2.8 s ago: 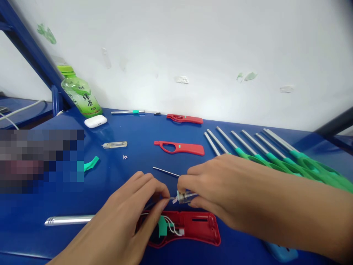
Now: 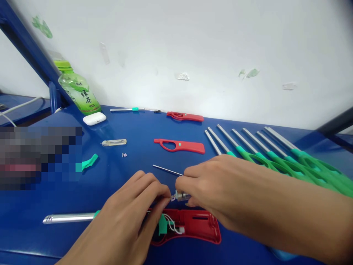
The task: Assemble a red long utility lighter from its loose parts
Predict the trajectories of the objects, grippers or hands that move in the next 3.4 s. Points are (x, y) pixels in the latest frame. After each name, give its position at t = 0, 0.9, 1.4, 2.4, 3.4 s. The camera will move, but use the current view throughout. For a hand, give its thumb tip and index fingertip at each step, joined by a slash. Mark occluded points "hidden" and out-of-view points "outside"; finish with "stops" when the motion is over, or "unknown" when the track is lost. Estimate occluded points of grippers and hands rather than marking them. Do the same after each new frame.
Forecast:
right hand: (210, 197)/(199, 214) (213, 197)/(203, 217) (205, 196)/(199, 215) (203, 198)/(193, 217) (204, 198)/(210, 223)

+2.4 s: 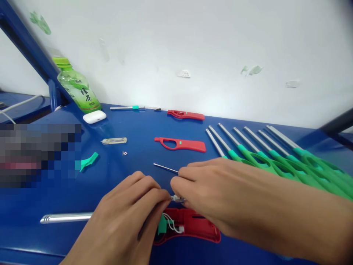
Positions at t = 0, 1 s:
right hand: (203, 198)/(194, 216) (205, 197)/(210, 223)

